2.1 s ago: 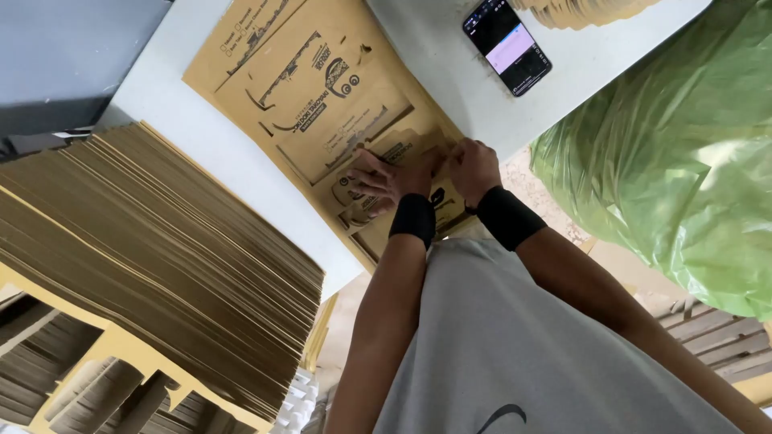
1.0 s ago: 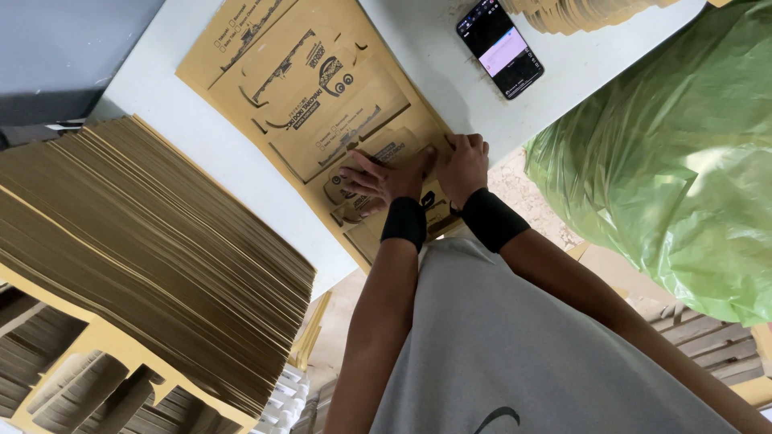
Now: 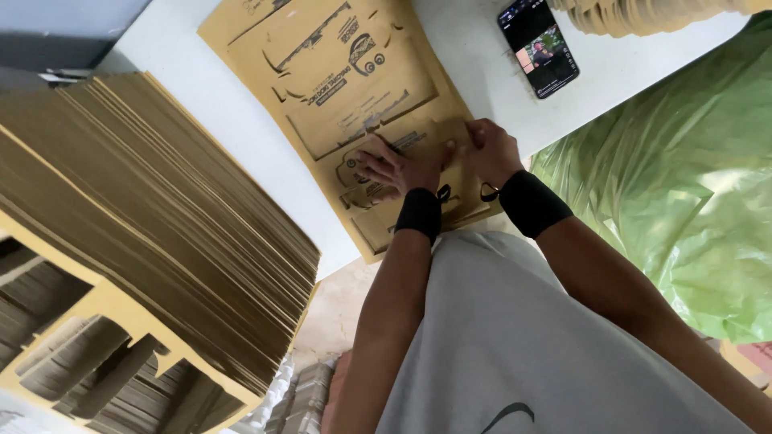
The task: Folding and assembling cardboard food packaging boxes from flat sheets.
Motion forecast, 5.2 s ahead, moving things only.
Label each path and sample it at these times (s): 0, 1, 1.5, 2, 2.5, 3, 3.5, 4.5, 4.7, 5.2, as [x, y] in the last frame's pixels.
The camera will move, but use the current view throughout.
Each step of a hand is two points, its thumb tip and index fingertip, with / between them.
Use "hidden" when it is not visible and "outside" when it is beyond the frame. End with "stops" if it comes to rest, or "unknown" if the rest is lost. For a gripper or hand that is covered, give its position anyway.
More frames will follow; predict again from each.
bunch of brown cardboard offcut frames: [368, 130] [374, 134] [374, 132] [376, 131] [378, 129] [379, 127] [382, 123] [347, 138] [352, 137] [348, 159]
left hand: [450, 140]/[365, 136] [459, 163]/[387, 122] [452, 165]/[389, 125] [447, 134]/[368, 134] [446, 135]/[370, 135] [450, 148]/[372, 133] [420, 176]/[381, 159] [326, 166]/[305, 153] [323, 171]/[304, 157] [290, 201]/[269, 183]
right hand: [468, 148]/[469, 129] [470, 138]/[464, 161] [459, 143]/[461, 167] [472, 138]/[469, 160] [473, 137]/[476, 155] [465, 124]/[484, 148] [427, 163]/[439, 176] [425, 154]/[440, 180] [440, 151]/[449, 175] [485, 168]/[475, 176]

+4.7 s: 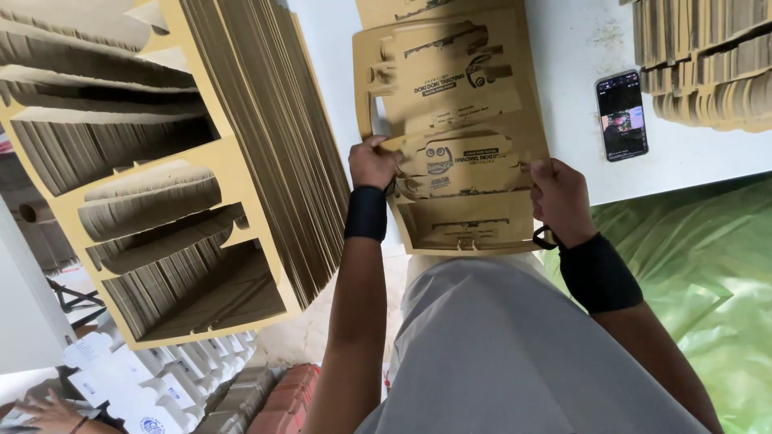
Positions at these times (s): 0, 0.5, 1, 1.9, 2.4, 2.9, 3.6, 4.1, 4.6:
bunch of brown cardboard offcut frames: [452, 130] [475, 127] [529, 184] [531, 146] [354, 76] outside [158, 160] [168, 158] [148, 165]
left hand: [401, 157]/[388, 139] [419, 142]/[419, 114] [516, 231]/[529, 213] [417, 177]/[378, 148] unknown
right hand: [537, 161]/[539, 183] [573, 187]/[557, 195] [573, 206]/[596, 127] [668, 142]/[690, 120] [534, 18]/[558, 6] unknown

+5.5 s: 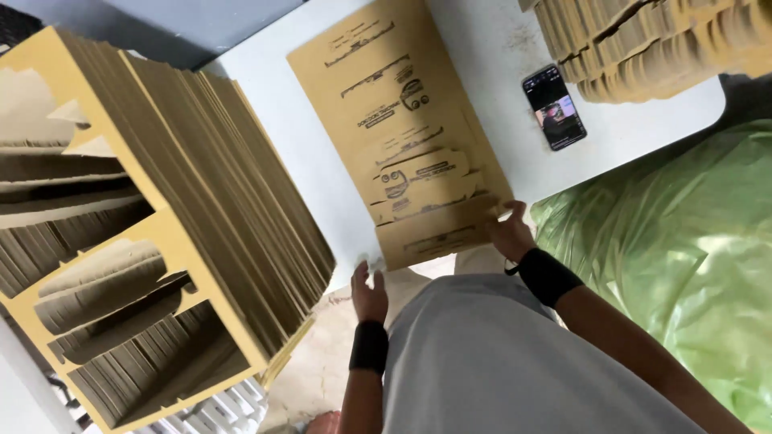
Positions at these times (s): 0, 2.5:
left hand: [376, 273]/[366, 264] [411, 213]/[409, 220]
right hand: [488, 221]/[508, 209] outside

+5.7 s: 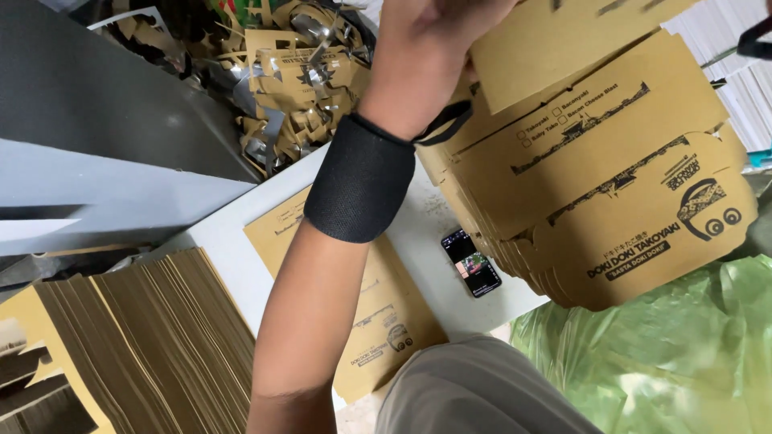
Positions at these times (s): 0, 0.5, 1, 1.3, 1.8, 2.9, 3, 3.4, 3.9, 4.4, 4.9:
bunch of flat printed cardboard sheets: [344, 295] [344, 295] [344, 295] [339, 287] [333, 305] [328, 308] [329, 307] [342, 302] [333, 309] [327, 314] [336, 297]

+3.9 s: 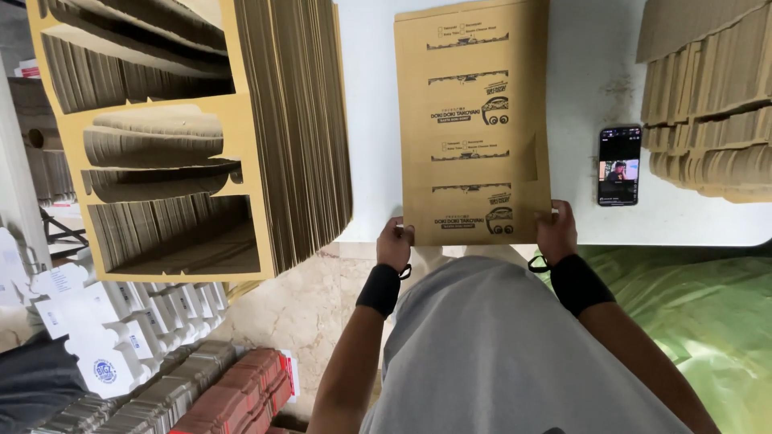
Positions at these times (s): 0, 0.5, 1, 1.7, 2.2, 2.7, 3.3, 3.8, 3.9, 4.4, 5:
left hand: [411, 229]/[411, 224] [408, 239]/[409, 229] [410, 223]/[404, 215] [407, 223]/[398, 216] [405, 214]/[399, 201] [430, 250]/[403, 208] [417, 247]/[402, 224] [418, 250]/[402, 228] [421, 249]/[402, 229] [429, 211]/[420, 204] [431, 259]/[406, 221]
right hand: [537, 215]/[547, 205] [546, 221]/[557, 212] [527, 214]/[545, 203] [525, 219]/[539, 209] [544, 209]/[553, 197] [528, 227]/[546, 192] [525, 245]/[526, 212] [531, 218]/[540, 209] [529, 209]/[536, 206] [529, 206]/[535, 202] [517, 248]/[545, 207]

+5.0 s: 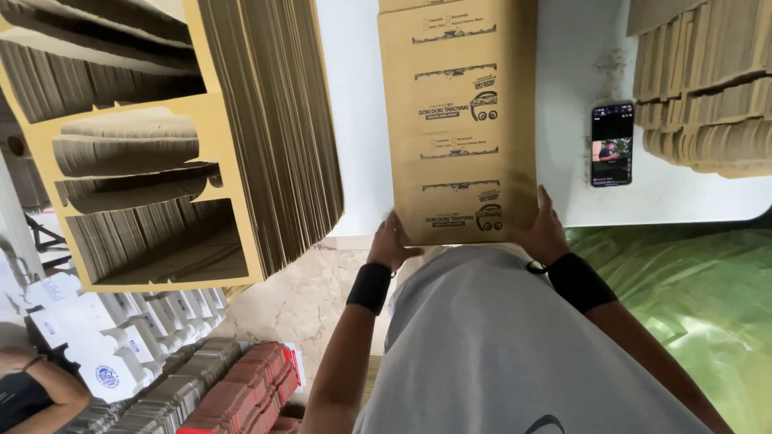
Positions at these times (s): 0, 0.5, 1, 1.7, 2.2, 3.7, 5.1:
bunch of flat printed cardboard sheets: [458, 130] [462, 116] [461, 115] [458, 116] [459, 116] [462, 114] [465, 104]
left hand: [424, 247]/[398, 210] [416, 233]/[396, 205] [420, 233]/[396, 205] [422, 192]/[405, 190] [406, 203]/[396, 198] [416, 227]/[400, 201] [397, 168]/[393, 163]
right hand: [510, 232]/[537, 189] [510, 227]/[516, 184] [508, 201]/[540, 178] [512, 190]/[525, 187] [518, 204]/[532, 193] [525, 227]/[526, 190] [539, 151]/[548, 125]

